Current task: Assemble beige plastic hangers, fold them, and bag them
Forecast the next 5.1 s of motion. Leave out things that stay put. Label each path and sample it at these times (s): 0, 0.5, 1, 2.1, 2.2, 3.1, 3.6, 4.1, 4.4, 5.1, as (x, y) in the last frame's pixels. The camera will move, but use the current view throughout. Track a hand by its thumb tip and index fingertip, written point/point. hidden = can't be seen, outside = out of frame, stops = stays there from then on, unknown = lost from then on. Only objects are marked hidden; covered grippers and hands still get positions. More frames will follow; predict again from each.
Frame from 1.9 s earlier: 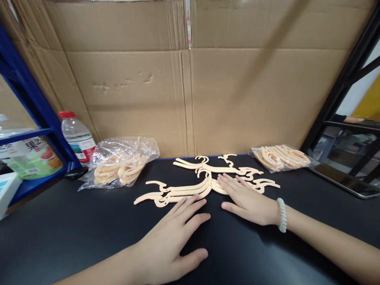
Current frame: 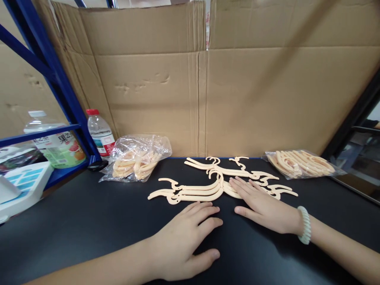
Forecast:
beige hanger end piece: (238, 159) (238, 159) (238, 159) (237, 159) (236, 159) (202, 211) (188, 196) (187, 194) (186, 193) (154, 182)
beige plastic hanger: (214, 168) (214, 168) (214, 168) (214, 168) (214, 168) (214, 168) (214, 169) (214, 165) (214, 162) (236, 169)
left hand: (217, 257)/(227, 226) (216, 257)/(226, 226) (216, 257)/(225, 226) (216, 259)/(226, 229) (216, 260)/(226, 229) (215, 221)/(219, 202) (206, 198)/(204, 211) (209, 201)/(206, 201) (209, 201)/(205, 201) (177, 184)/(170, 187)

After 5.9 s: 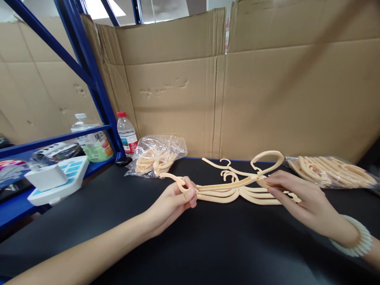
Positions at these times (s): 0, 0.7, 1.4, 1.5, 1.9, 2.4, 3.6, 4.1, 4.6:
beige hanger end piece: (179, 181) (182, 184) (179, 186) (178, 186) (177, 187) (175, 186) (186, 199) (182, 197) (180, 191)
beige plastic hanger: (259, 177) (259, 184) (251, 200) (250, 201) (243, 193) (243, 180) (240, 196) (240, 194) (240, 190)
stack of beige plastic hangers: (239, 191) (239, 191) (239, 191) (239, 191) (239, 191) (239, 191) (239, 191) (243, 184) (242, 182)
left hand: (196, 189)/(190, 195) (198, 195)/(195, 197) (199, 198)/(189, 195) (199, 199)/(190, 195) (198, 198)/(188, 197) (198, 192)/(187, 194) (212, 245)/(228, 237) (213, 237)/(223, 201) (208, 229)/(217, 194)
right hand: (271, 191)/(262, 186) (274, 191)/(265, 186) (274, 201)/(260, 195) (275, 201)/(261, 196) (270, 203)/(259, 196) (265, 197)/(257, 195) (270, 204)/(266, 206) (253, 211)/(251, 185) (255, 201)/(249, 182)

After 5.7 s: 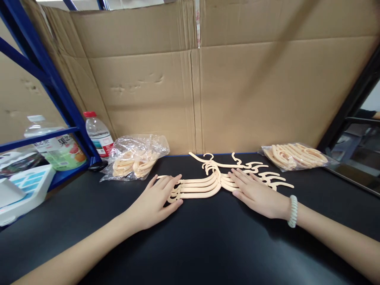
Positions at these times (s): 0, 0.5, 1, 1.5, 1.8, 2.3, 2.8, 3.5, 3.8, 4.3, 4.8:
beige hanger end piece: (171, 198) (165, 200) (165, 197) (164, 194) (166, 188) (166, 195) (160, 199) stops
beige hanger end piece: (237, 160) (237, 160) (237, 160) (237, 160) (237, 160) (237, 160) (237, 160) (237, 160) (233, 157) (239, 150) (206, 190)
left hand: (180, 199)/(183, 177) (162, 195)/(164, 182) (158, 190)/(162, 192) (159, 185)/(159, 189) (160, 179)/(161, 182) (160, 186)/(166, 179) (170, 208)/(176, 181) (207, 242)/(224, 230) (215, 235)/(218, 235) (214, 236)/(222, 233) (218, 210)/(217, 209)
right hand: (232, 191)/(229, 174) (233, 192)/(229, 175) (232, 193)/(229, 176) (232, 193)/(228, 176) (233, 194)/(228, 176) (232, 192)/(228, 175) (232, 192)/(228, 175) (240, 158)/(238, 158) (231, 156)/(235, 154) (233, 148)/(236, 150) (206, 191)/(210, 188)

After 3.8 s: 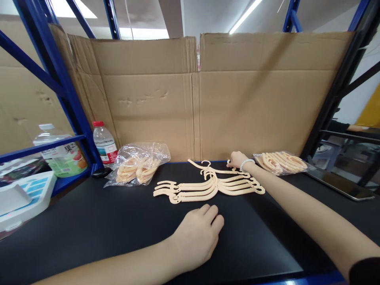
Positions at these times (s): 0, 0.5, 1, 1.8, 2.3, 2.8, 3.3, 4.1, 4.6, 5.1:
beige hanger end piece: (229, 164) (234, 158) (207, 190) (194, 185) (162, 179) (165, 182) (167, 182) (162, 187) (164, 182) (173, 204)
beige plastic hanger: (208, 169) (208, 169) (208, 169) (212, 155) (222, 166) (226, 175) (222, 182) (215, 182) (220, 165) (220, 186)
left hand: (214, 230)/(217, 231) (214, 231)/(220, 228) (217, 206)/(216, 207) (208, 196)/(202, 199) (175, 182)/(174, 182) (178, 188)/(175, 190) (179, 189)/(176, 190) (178, 199)/(168, 194) (185, 198)/(183, 204) (200, 250)/(215, 237)
right hand: (227, 162)/(230, 161) (229, 155)/(231, 157) (208, 189)/(211, 188) (228, 162)/(227, 162) (236, 176)/(233, 176) (238, 182)/(233, 180) (238, 185)/(233, 182) (234, 192)/(230, 190) (234, 183)/(232, 182) (239, 197)/(242, 201)

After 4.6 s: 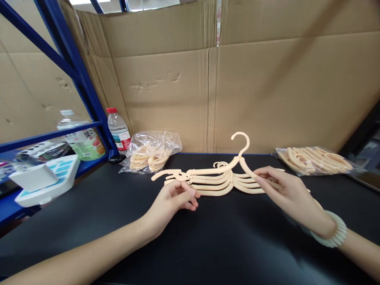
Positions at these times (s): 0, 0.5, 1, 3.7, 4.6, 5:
beige hanger end piece: (175, 173) (182, 198) (178, 195) (185, 174) stops
beige plastic hanger: (239, 158) (237, 183) (240, 190) (229, 169) stops
left hand: (197, 193)/(195, 200) (214, 252)/(231, 241) (212, 233)/(219, 202) (206, 197)/(216, 190) (215, 210)/(224, 209) (208, 211)/(223, 210)
right hand: (256, 180)/(253, 179) (259, 196)/(263, 201) (250, 198)/(246, 176) (265, 206)/(247, 200) (258, 179)/(250, 176) (267, 175)/(258, 174)

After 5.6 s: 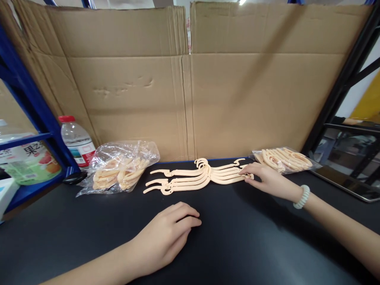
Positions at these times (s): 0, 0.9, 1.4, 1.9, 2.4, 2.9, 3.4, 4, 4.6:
beige hanger end piece: (163, 189) (163, 189) (164, 189) (156, 183) (171, 198) (173, 198) (172, 196) (171, 189) (197, 198)
beige plastic hanger: (211, 177) (211, 177) (210, 170) (209, 168) (204, 175) (205, 174) (202, 171) (208, 205) (208, 252)
left hand: (187, 228)/(205, 228) (188, 232)/(206, 217) (185, 210)/(189, 199) (171, 190)/(166, 178) (182, 199)/(183, 188) (182, 197)/(183, 190) (183, 196)/(183, 189) (182, 195)/(177, 183) (198, 207)/(195, 201)
right hand: (246, 177)/(240, 175) (236, 183)/(235, 185) (237, 182)/(240, 184) (240, 183)/(237, 181) (238, 192)/(228, 190) (242, 179)/(241, 178) (239, 182)/(235, 175) (236, 185)/(230, 176) (218, 221)/(209, 216)

